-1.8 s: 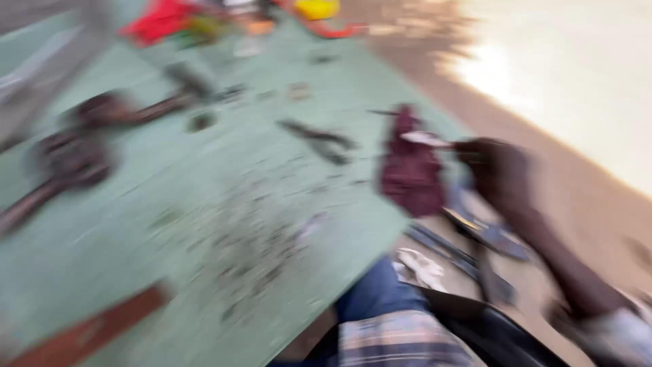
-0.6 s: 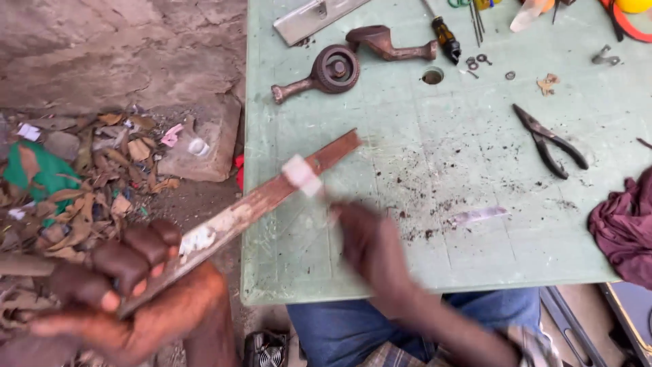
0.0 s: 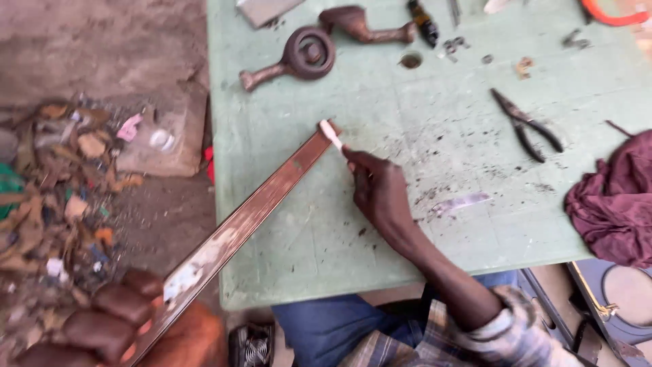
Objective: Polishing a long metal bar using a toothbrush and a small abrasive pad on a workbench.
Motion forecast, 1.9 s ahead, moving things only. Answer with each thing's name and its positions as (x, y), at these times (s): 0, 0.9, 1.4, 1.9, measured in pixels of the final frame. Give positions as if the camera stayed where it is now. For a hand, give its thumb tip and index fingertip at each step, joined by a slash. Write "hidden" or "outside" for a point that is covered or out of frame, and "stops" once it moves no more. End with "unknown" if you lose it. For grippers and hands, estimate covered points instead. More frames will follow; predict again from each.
long rusty metal bar: (188, 277) (187, 291) (151, 286) (135, 281)
white and green toothbrush: (342, 150) (316, 204) (367, 148) (263, 246)
left hand: (78, 361)/(111, 360) outside outside/(76, 355) (24, 350)/(71, 320)
right hand: (356, 182)/(338, 177) (343, 232)/(333, 240) (381, 185)/(364, 176) (305, 248)/(286, 237)

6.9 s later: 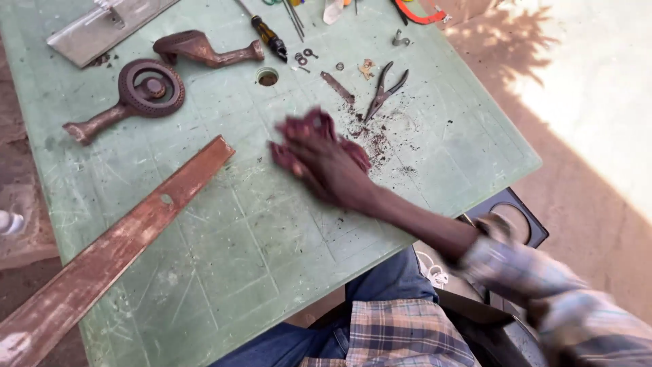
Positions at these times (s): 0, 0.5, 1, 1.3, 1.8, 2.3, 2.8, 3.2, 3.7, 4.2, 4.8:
long rusty metal bar: hidden hidden hidden (193, 243) (217, 261) (217, 293) outside (219, 320) (226, 311) stops
white and green toothbrush: hidden hidden hidden (194, 218) (238, 207) (291, 156) (282, 163) (302, 176) (272, 263) (292, 168) (271, 283)
maroon cloth rag: (326, 141) (360, 139) (393, 101) (404, 115) stops
right hand: (290, 172)/(278, 155) (347, 172)/(325, 152) (384, 124)/(381, 92) (288, 208)/(277, 180) (252, 202)/(260, 209) (385, 74)/(379, 77) (302, 167)/(306, 161) (328, 202)/(312, 189) (310, 258)/(307, 264) (318, 198)/(305, 196) (313, 255)/(287, 254)

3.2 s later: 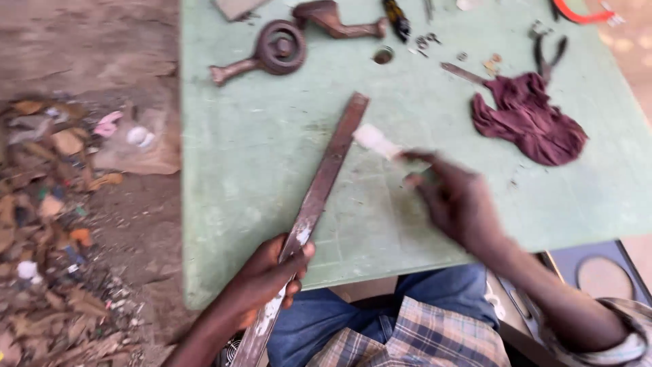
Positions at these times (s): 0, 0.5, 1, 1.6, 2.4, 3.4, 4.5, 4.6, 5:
long rusty metal bar: (290, 260) (296, 256) (297, 256) (296, 259) (300, 250) (303, 238) (300, 248) stops
white and green toothbrush: (399, 155) (344, 229) (387, 147) (337, 247) (367, 165) (367, 113) (370, 122) (352, 156) (356, 177)
left hand: (308, 240)/(305, 254) (317, 259)/(308, 268) (314, 258)/(306, 267) (314, 260)/(308, 268) (314, 260)/(307, 267) (317, 250)/(306, 266) (313, 255)/(303, 271) stops
right hand: (418, 187)/(405, 170) (380, 235)/(376, 241) (403, 182)/(391, 177) (382, 235)/(357, 226) (396, 187)/(377, 150) (373, 157)/(369, 128) (390, 129)/(376, 128) (373, 166)/(356, 149) (376, 206)/(360, 194)

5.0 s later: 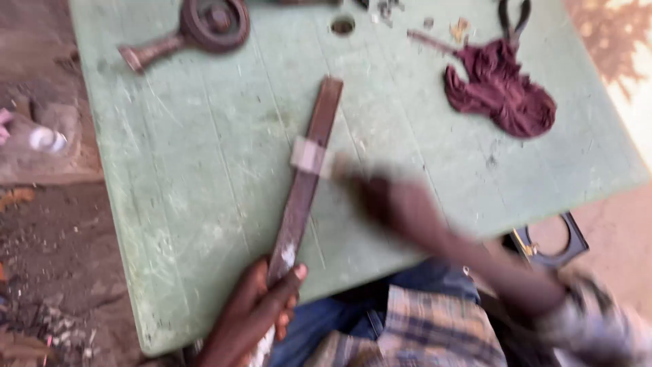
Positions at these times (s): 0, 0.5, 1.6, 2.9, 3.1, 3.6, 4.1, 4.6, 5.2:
long rusty metal bar: (283, 260) (279, 259) (260, 252) (281, 231) (291, 232) (297, 235) stops
white and green toothbrush: (338, 166) (355, 128) (351, 114) (412, 150) stops
small flat metal scraper blade: (432, 42) (432, 42) (432, 42) (422, 38) (423, 42) (353, 99) (326, 134) (315, 134) (319, 117)
left hand: (302, 266)/(294, 282) (301, 266)/(292, 279) (259, 257)/(270, 279) (271, 263)/(288, 286) (284, 253)/(299, 276) (297, 254)/(309, 280) stops
right hand: (368, 199)/(347, 187) (380, 166)/(358, 157) (371, 165)/(345, 146) (443, 50)/(436, 57) (439, 59)/(432, 37) (366, 108)/(359, 124) (335, 135)/(327, 135) (323, 131)/(313, 128) (328, 120)/(320, 113)

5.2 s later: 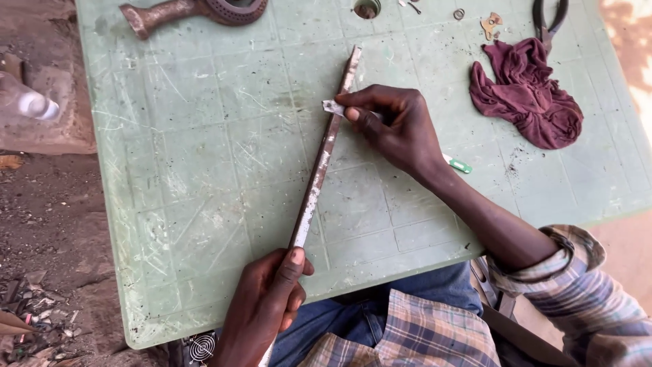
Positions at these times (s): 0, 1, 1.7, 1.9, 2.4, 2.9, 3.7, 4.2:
long rusty metal bar: (301, 232) (307, 256) (297, 235) (294, 234) (302, 241) (301, 253) (303, 239) (300, 237)
small flat metal scraper blade: (337, 108) (334, 163) (342, 92) (301, 172) hidden hidden (353, 156) (301, 189)
left hand: (300, 250)/(312, 279) (323, 267)/(309, 284) (295, 249)/(308, 274) (292, 246)/(306, 274) (318, 258)/(308, 283) (328, 268)/(314, 282) (310, 254)/(313, 280) (294, 247)/(313, 280)
right hand: (345, 112)/(337, 104) (344, 157)/(333, 162) (348, 95)/(350, 91) (321, 174)/(311, 181) (350, 157)/(338, 165) (387, 140)/(359, 141) (368, 158)/(363, 158) (335, 190)/(320, 199)

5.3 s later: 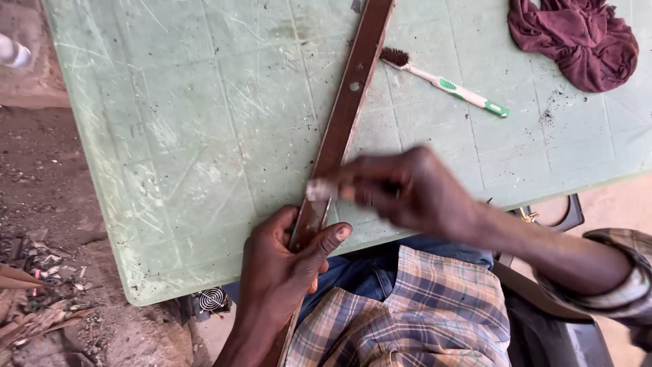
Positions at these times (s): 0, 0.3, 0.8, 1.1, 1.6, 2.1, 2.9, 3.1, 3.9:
long rusty metal bar: (312, 212) (309, 210) (305, 203) (306, 202) (306, 180) (305, 195) (307, 203) stops
small flat metal scraper blade: (321, 190) (326, 187) (308, 189) (322, 131) (292, 195) (325, 98) (346, 62) (315, 147) (344, 82)
left hand: (348, 229)/(329, 231) (339, 222)/(321, 239) (324, 214)/(325, 238) (318, 217)/(329, 232) (311, 211)/(332, 224) (311, 210)/(328, 228) (333, 218)/(324, 234) (336, 225)/(328, 232) (340, 232)/(320, 234)
right hand: (341, 192)/(321, 186) (347, 197)/(333, 187) (328, 196)/(314, 188) (338, 146)/(330, 128) (310, 209)/(298, 191) (359, 112)/(346, 109) (355, 71)/(353, 55) (354, 130)/(349, 145) (390, 93)/(398, 114)

